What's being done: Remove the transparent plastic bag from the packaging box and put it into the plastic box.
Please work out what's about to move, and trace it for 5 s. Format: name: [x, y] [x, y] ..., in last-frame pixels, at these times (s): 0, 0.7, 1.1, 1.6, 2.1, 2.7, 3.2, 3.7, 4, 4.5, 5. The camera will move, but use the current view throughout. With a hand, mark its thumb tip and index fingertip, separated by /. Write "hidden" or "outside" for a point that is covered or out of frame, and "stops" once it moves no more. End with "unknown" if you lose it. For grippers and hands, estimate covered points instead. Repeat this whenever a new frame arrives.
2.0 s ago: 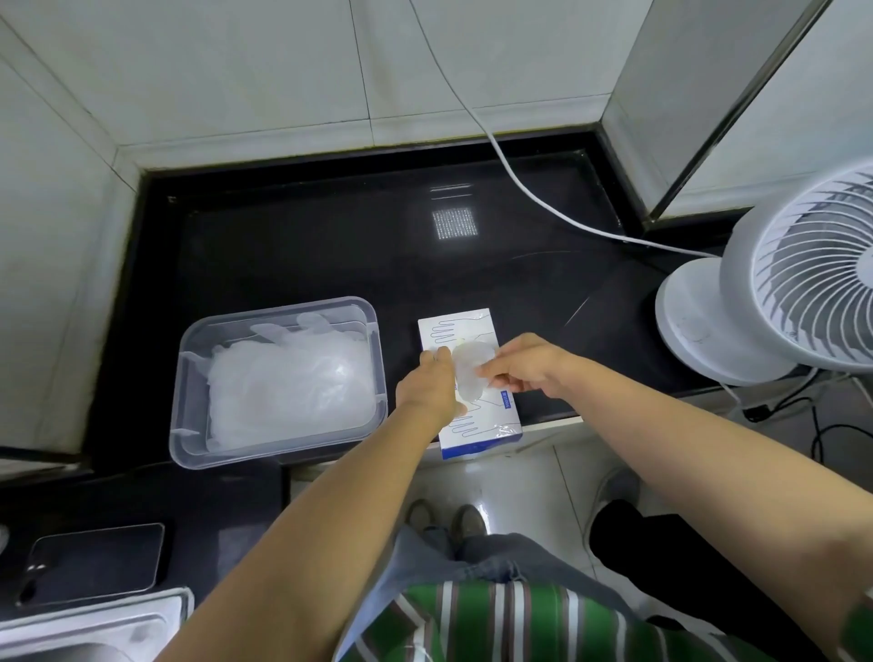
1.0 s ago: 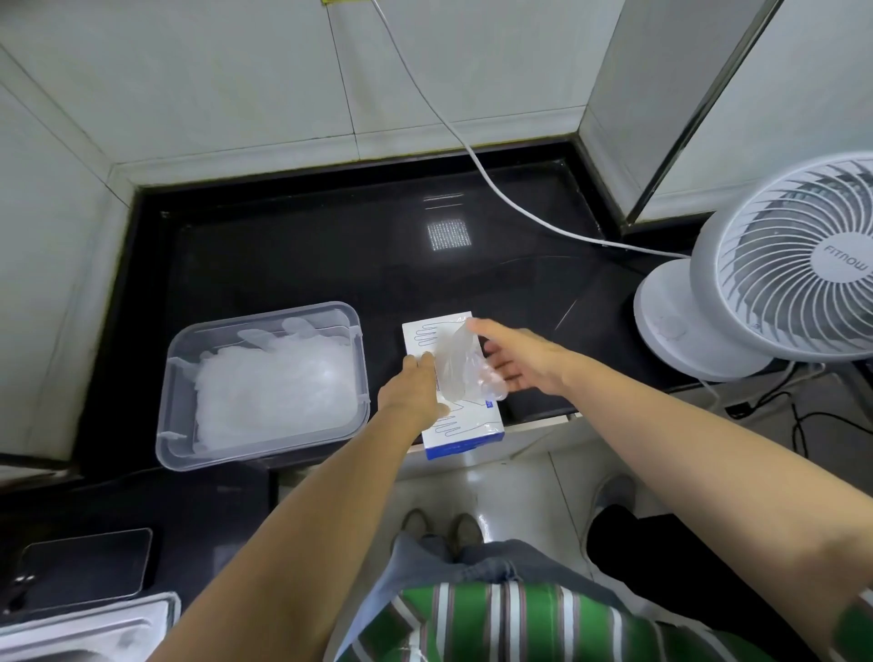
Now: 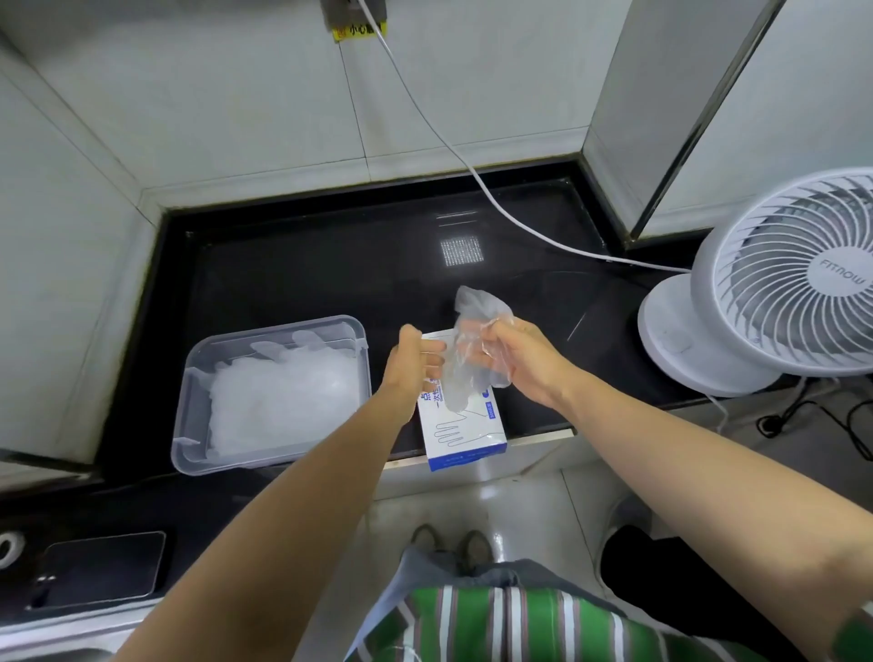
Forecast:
transparent plastic glove: [476, 344] [387, 398] [312, 386] [290, 347] [274, 372] [291, 385] [294, 394] [307, 397] [307, 401] [301, 396] hidden
left hand: [419, 329]/[446, 350] [394, 385]/[405, 368] [314, 378]/[312, 356] [269, 352]/[294, 375] [238, 354]/[247, 356] [250, 367]/[253, 370] [270, 386]/[258, 361] [295, 428]/[285, 376] [294, 445]/[282, 381] [284, 416]/[282, 411] [402, 342]/[404, 345]
right hand: [479, 338]/[468, 337] [390, 319]/[388, 350] [326, 346]/[320, 350] [314, 347]/[292, 304] [282, 305]/[287, 348] [320, 334]/[314, 298] [322, 406]/[319, 375] [343, 422]/[327, 369] [338, 426]/[330, 364] [317, 424]/[330, 373] [420, 328]/[468, 322]

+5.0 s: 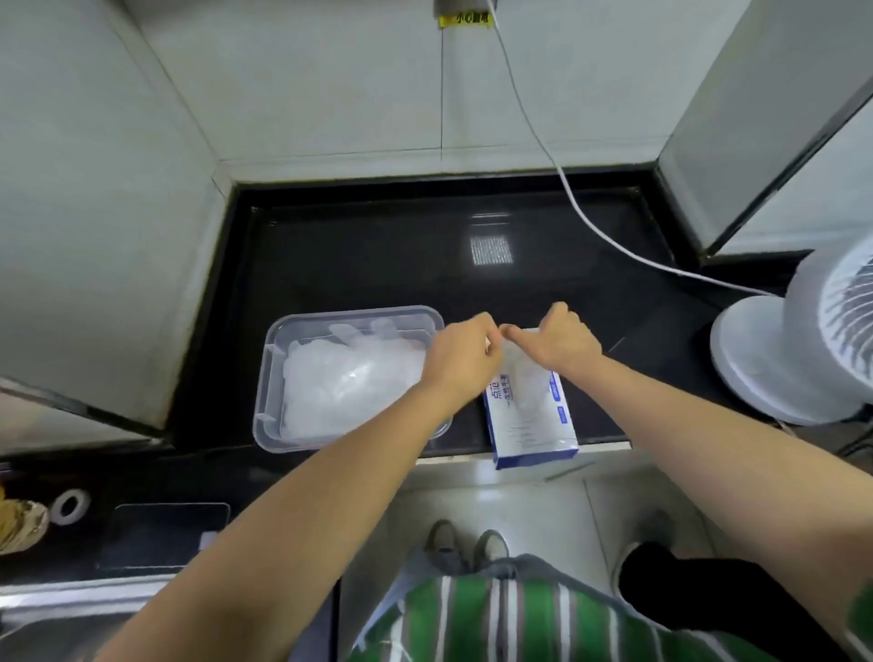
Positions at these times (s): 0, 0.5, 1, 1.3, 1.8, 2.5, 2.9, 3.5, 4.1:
transparent plastic glove: [529, 385] [529, 378] [541, 358] [540, 338] [512, 341] [428, 332] [379, 347] [376, 380] [367, 383]
left hand: [490, 338]/[491, 342] [523, 418]/[514, 391] [525, 406]/[516, 399] [493, 339]/[508, 356] [520, 338]/[515, 340] [410, 336]/[420, 335] [359, 339]/[356, 337] [330, 347]/[324, 352] [323, 355]/[321, 330]
right hand: [501, 326]/[545, 324] [531, 364]/[536, 375] [563, 302]/[548, 320] [552, 342]/[572, 340] [541, 319]/[526, 327] [463, 314]/[466, 316] [407, 330]/[408, 327] [406, 313]/[406, 284] [395, 410]/[383, 378]

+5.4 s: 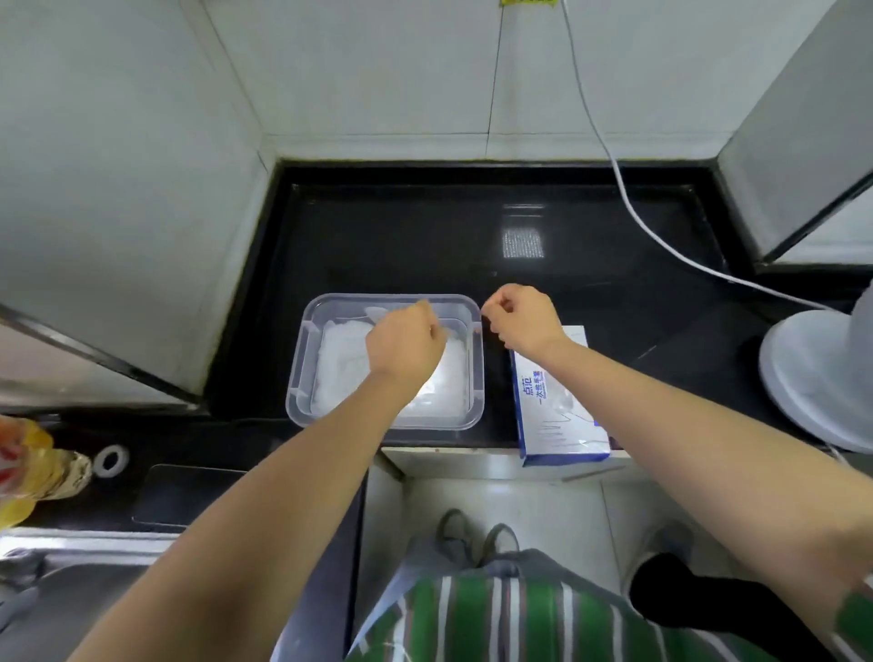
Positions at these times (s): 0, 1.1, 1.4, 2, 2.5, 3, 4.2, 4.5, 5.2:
transparent plastic glove: [559, 392] [554, 378] [556, 376] [584, 335] [566, 325] [467, 343] [400, 374] stops
left hand: [432, 313]/[425, 317] [542, 414]/[540, 383] [543, 413]/[541, 382] [546, 416]/[539, 392] [515, 270]/[537, 315] [443, 304]/[456, 316] [367, 332]/[370, 333] [359, 341]/[364, 322] [373, 399]/[364, 343]
right hand: [490, 307]/[485, 316] [571, 372]/[574, 382] [580, 357]/[575, 365] [604, 314]/[593, 322] [578, 327]/[566, 325] [555, 275]/[494, 332] [414, 319]/[403, 307] [428, 394]/[416, 360] [446, 407]/[422, 345]

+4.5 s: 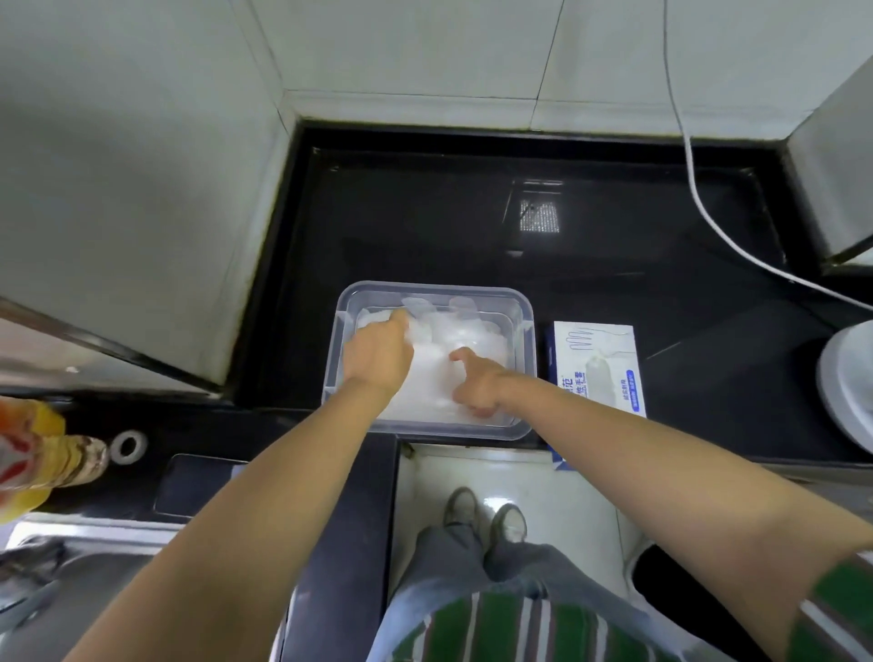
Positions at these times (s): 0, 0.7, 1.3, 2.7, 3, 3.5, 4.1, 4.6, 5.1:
transparent plastic glove: [599, 378] [599, 378] hidden [628, 318] [637, 303] [572, 333] [471, 345] [434, 355] [438, 364]
left hand: [393, 333]/[397, 311] [402, 393]/[393, 332] [424, 308]/[419, 309] [588, 383]/[585, 380] [628, 314]/[616, 312] [547, 319]/[552, 334] [443, 304]/[441, 321] [403, 317]/[407, 319] [405, 331]/[385, 314]
right hand: [465, 392]/[450, 354] [482, 406]/[456, 337] [488, 308]/[478, 317] [637, 322]/[646, 315] [619, 346]/[639, 316] [600, 318]/[585, 317] [497, 326]/[493, 307] [478, 323]/[455, 306] [465, 325]/[460, 297]

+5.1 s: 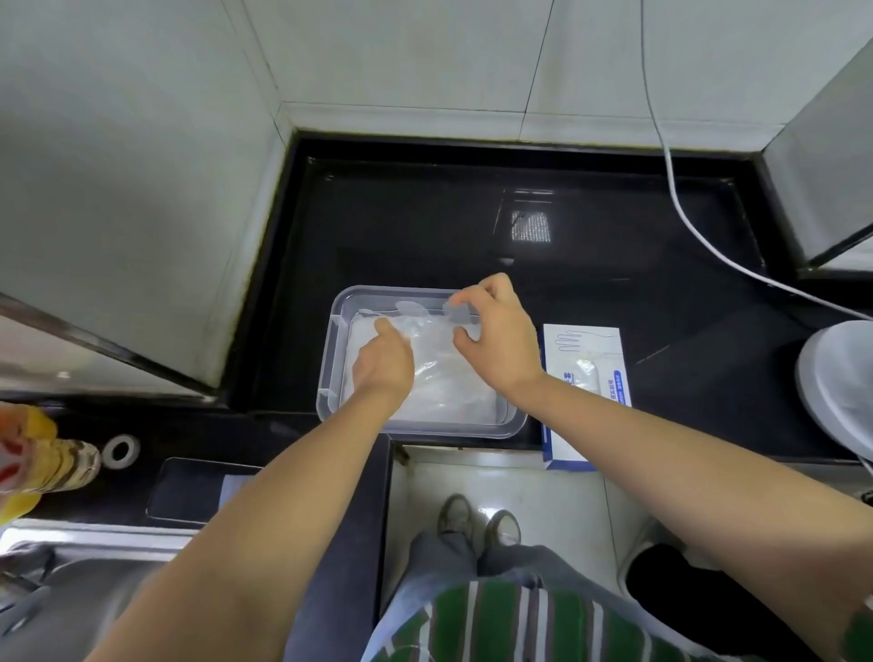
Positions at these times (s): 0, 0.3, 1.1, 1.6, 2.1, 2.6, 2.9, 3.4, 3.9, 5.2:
transparent plastic glove: hidden hidden hidden hidden hidden [583, 387] [598, 387] [590, 389] [609, 374] [501, 338]
left hand: [399, 334]/[379, 318] [420, 351]/[400, 341] [410, 400]/[398, 346] [397, 340]/[395, 319] [588, 366]/[587, 356] [560, 409]/[558, 374] [570, 410]/[566, 376] [558, 411]/[562, 379] [573, 403]/[570, 381] [474, 289]/[476, 302]
right hand: [456, 326]/[452, 300] [446, 387]/[432, 355] [470, 413]/[434, 348] [441, 364]/[440, 352] [600, 373]/[601, 386] [592, 391]/[590, 395] [596, 354]/[601, 369] [592, 384]/[591, 396] [607, 329]/[625, 347] [534, 292]/[536, 302]

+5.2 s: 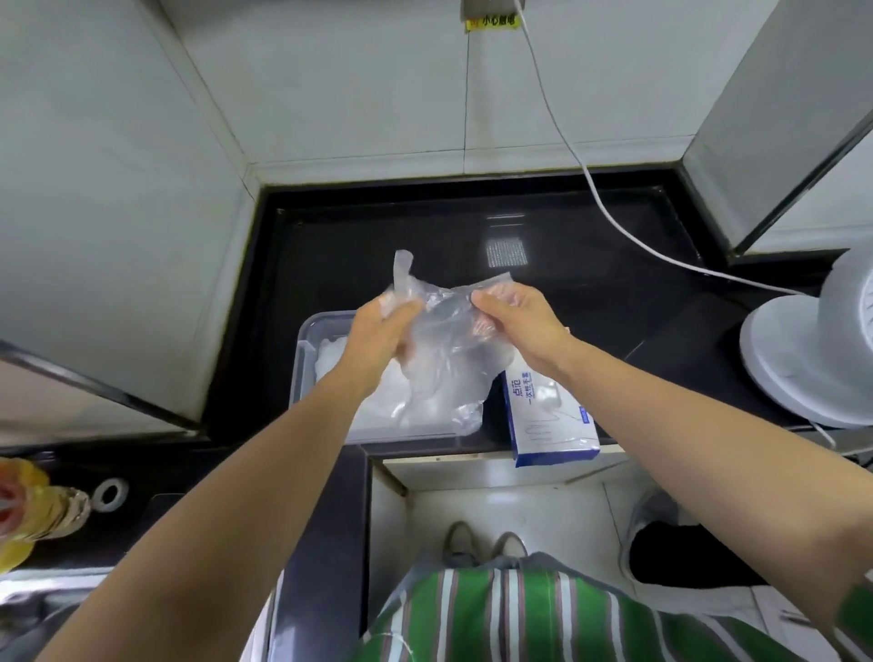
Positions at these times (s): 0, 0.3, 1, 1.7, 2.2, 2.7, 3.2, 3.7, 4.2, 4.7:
transparent plastic glove: [447, 341] [407, 333] [394, 371] [400, 385] [396, 389] hidden hidden hidden hidden hidden
transparent plastic glove: hidden hidden hidden hidden hidden hidden [537, 381] [547, 367] [566, 320] [537, 352]
left hand: [418, 301]/[420, 311] [371, 316]/[378, 324] [362, 356]/[357, 343] [404, 378]/[398, 367] [387, 425]/[369, 373] [453, 326]/[451, 340] [525, 395]/[514, 377] [532, 398]/[515, 372] [527, 375]/[522, 374] [525, 334]/[524, 333]
right hand: [472, 298]/[475, 306] [447, 307]/[454, 322] [405, 352]/[393, 349] [444, 417]/[415, 376] [434, 427]/[403, 361] [492, 317]/[486, 327] [546, 387]/[540, 385] [556, 336]/[554, 346] [570, 319]/[560, 311] [533, 349]/[544, 336]

